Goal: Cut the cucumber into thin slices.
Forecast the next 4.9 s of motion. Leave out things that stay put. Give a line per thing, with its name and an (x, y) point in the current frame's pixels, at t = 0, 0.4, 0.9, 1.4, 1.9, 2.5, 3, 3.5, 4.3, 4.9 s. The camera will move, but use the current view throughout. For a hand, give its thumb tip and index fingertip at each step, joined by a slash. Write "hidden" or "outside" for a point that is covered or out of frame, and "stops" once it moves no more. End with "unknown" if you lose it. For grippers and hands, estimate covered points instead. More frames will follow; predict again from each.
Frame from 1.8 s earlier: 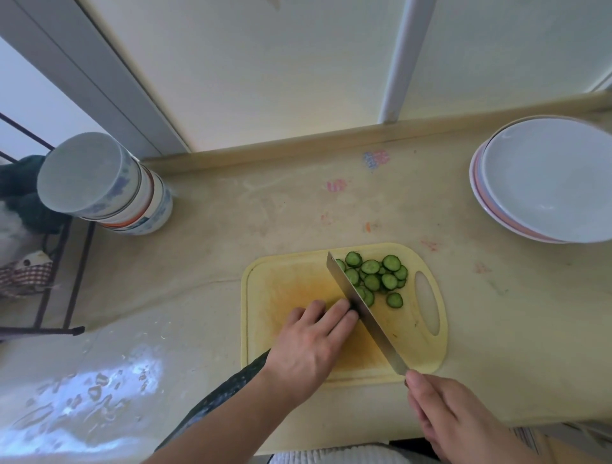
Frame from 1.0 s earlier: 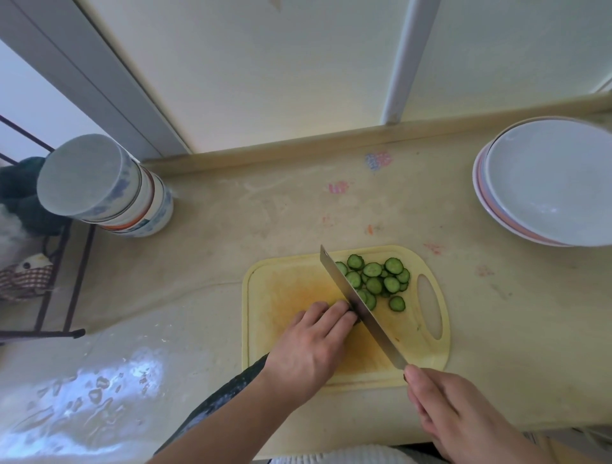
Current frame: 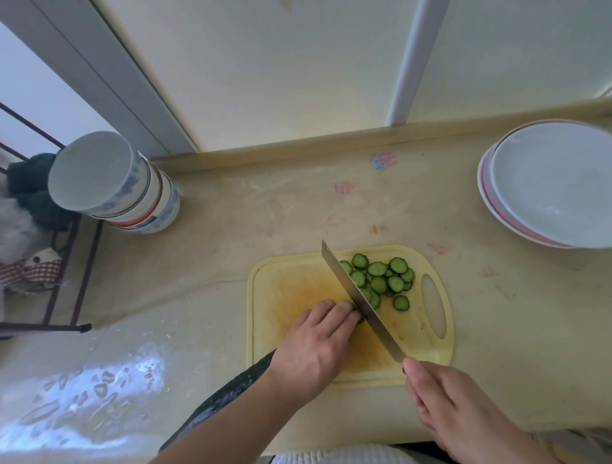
cleaver with wooden handle: (369, 313) (362, 310) (364, 310) (357, 303) (360, 308) (360, 304) (362, 310) (359, 308) stops
right hand: (404, 363)/(423, 402) (395, 348)/(414, 387) (399, 358)/(420, 396) (389, 338)/(410, 377) (395, 351)/(418, 391) (392, 345)/(415, 385) (395, 355)/(419, 394) (389, 347)/(412, 388) stops

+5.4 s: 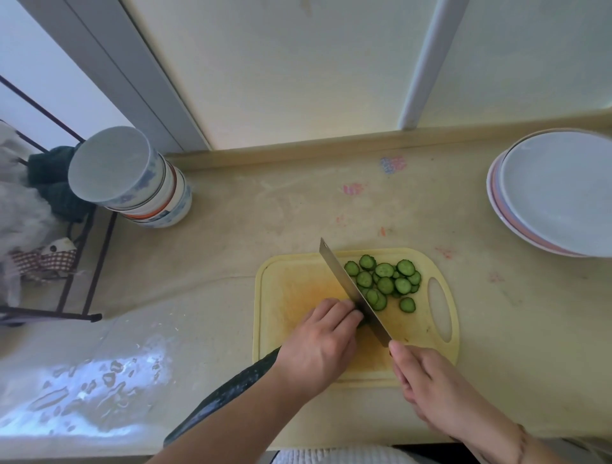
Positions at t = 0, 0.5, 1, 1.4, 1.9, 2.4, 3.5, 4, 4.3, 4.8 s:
right hand: (391, 341)/(409, 380) (397, 345)/(417, 386) (393, 338)/(411, 377) (397, 347)/(417, 389) (390, 336)/(408, 377) (395, 352)/(415, 392) (386, 339)/(404, 378) (392, 348)/(412, 387) (396, 348)/(416, 391) (380, 339)/(398, 378)

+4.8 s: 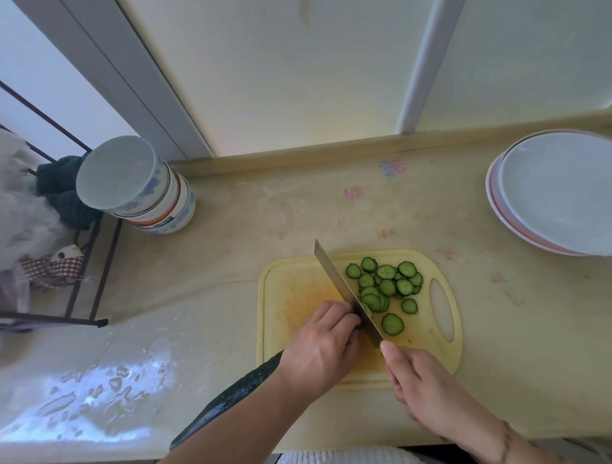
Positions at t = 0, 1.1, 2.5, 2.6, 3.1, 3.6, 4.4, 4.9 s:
cleaver with wooden handle: (356, 302) (356, 301) (359, 287) (358, 284) (383, 299) (413, 321) (445, 328) (425, 352)
long dark green cucumber: (265, 371) (264, 373) (270, 365) (270, 365) (270, 365) (270, 365) (269, 362) (238, 366)
pile of cucumber slices: (385, 286) (385, 286) (387, 285) (388, 282) (404, 277) (400, 273) (385, 278) (385, 278)
left hand: (354, 325)/(358, 320) (353, 327)/(356, 322) (373, 360)/(381, 340) (395, 350)/(412, 323) (403, 320)/(409, 305) (378, 290)/(383, 279) (345, 343)/(335, 315) (317, 342)/(318, 312)
right hand: (383, 340)/(401, 379) (383, 332)/(402, 373) (389, 340)/(408, 347) (394, 342)/(402, 335) (418, 342)/(426, 330) (454, 369)/(459, 359) (505, 369)/(527, 404) (484, 360)/(516, 381)

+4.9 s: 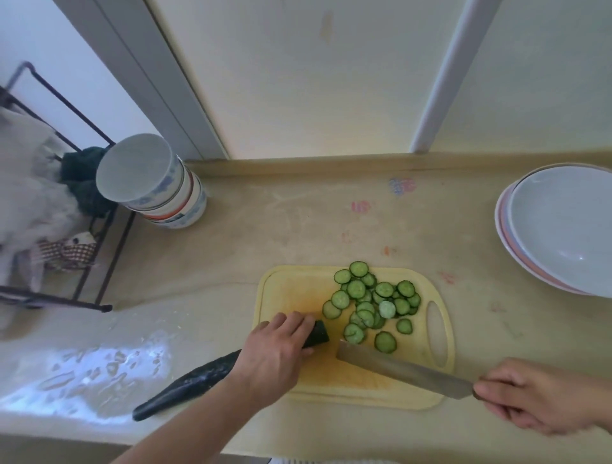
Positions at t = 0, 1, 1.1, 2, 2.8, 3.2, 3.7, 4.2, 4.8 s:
cleaver with wooden handle: (413, 375) (374, 342) (374, 340) (363, 335) (368, 335) (361, 329) stops
long dark green cucumber: (228, 367) (253, 380) (252, 379) (270, 378) (254, 381) stops
left hand: (309, 351)/(312, 321) (337, 365)/(338, 337) (336, 363)/(336, 334) (330, 358)/(343, 332) (343, 338)/(351, 325) stops
right hand: (470, 391)/(502, 416) (418, 363)/(447, 400) (417, 359)/(445, 396) (398, 373)/(418, 410) (402, 379)/(422, 422) (393, 364)/(415, 403) (396, 370)/(417, 405) (386, 359)/(408, 395) (392, 367)/(415, 408)

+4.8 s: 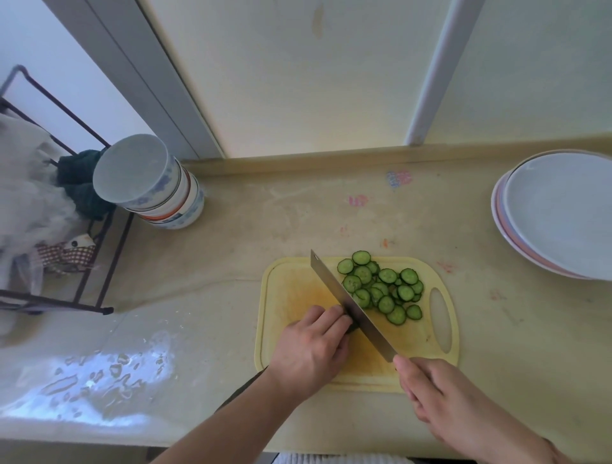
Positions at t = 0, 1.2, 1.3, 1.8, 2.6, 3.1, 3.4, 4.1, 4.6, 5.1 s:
cleaver with wooden handle: (361, 318) (348, 311) (350, 311) (352, 314) (349, 311) (342, 307) (349, 313) (381, 311) (437, 336) (436, 350)
long dark green cucumber: (260, 374) (259, 377) (260, 377) (259, 377) (258, 378) (258, 376) (259, 376) (307, 367) (307, 367) (263, 381)
pile of cucumber slices: (380, 286) (380, 286) (380, 286) (380, 286) (380, 286) (380, 286) (380, 286) (389, 278) (394, 280) (377, 285)
left hand: (345, 332)/(351, 321) (346, 331)/(351, 323) (345, 331)/(349, 323) (346, 328)/(349, 325) (344, 329)/(346, 325) (345, 329)/(347, 326) (353, 347)/(346, 346) (407, 334)/(421, 311) (390, 292)/(400, 289) (344, 370)/(330, 326)
right hand: (394, 355)/(419, 394) (378, 346)/(401, 379) (382, 344)/(402, 377) (386, 354)/(411, 387) (382, 351)/(404, 384) (369, 339)/(391, 375) (388, 359)/(417, 387) (415, 353)/(447, 365) (477, 385)/(508, 400) (497, 399)/(525, 425)

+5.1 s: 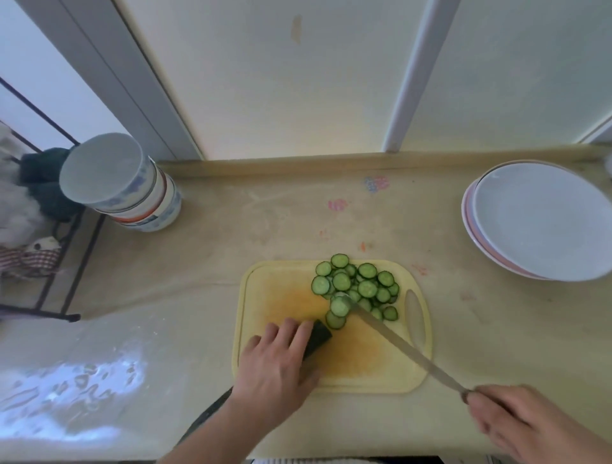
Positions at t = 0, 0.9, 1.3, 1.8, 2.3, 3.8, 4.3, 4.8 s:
cleaver with wooden handle: (409, 350) (344, 327) (336, 324) (332, 321) (333, 323) (322, 313) (327, 317) (320, 315)
long dark green cucumber: (239, 387) (232, 376) (236, 378) (226, 377) (226, 374) stops
left hand: (322, 373)/(309, 329) (311, 365)/(320, 326) (314, 352)/(328, 333) (311, 339)/(322, 321) (311, 336)/(323, 320) (313, 333)/(320, 320) stops
right hand: (465, 394)/(490, 419) (378, 357)/(402, 390) (363, 361)/(383, 400) (362, 362)/(384, 402) (367, 362)/(389, 401) (350, 342)/(373, 382) (358, 353)/(383, 391) (349, 347)/(370, 384)

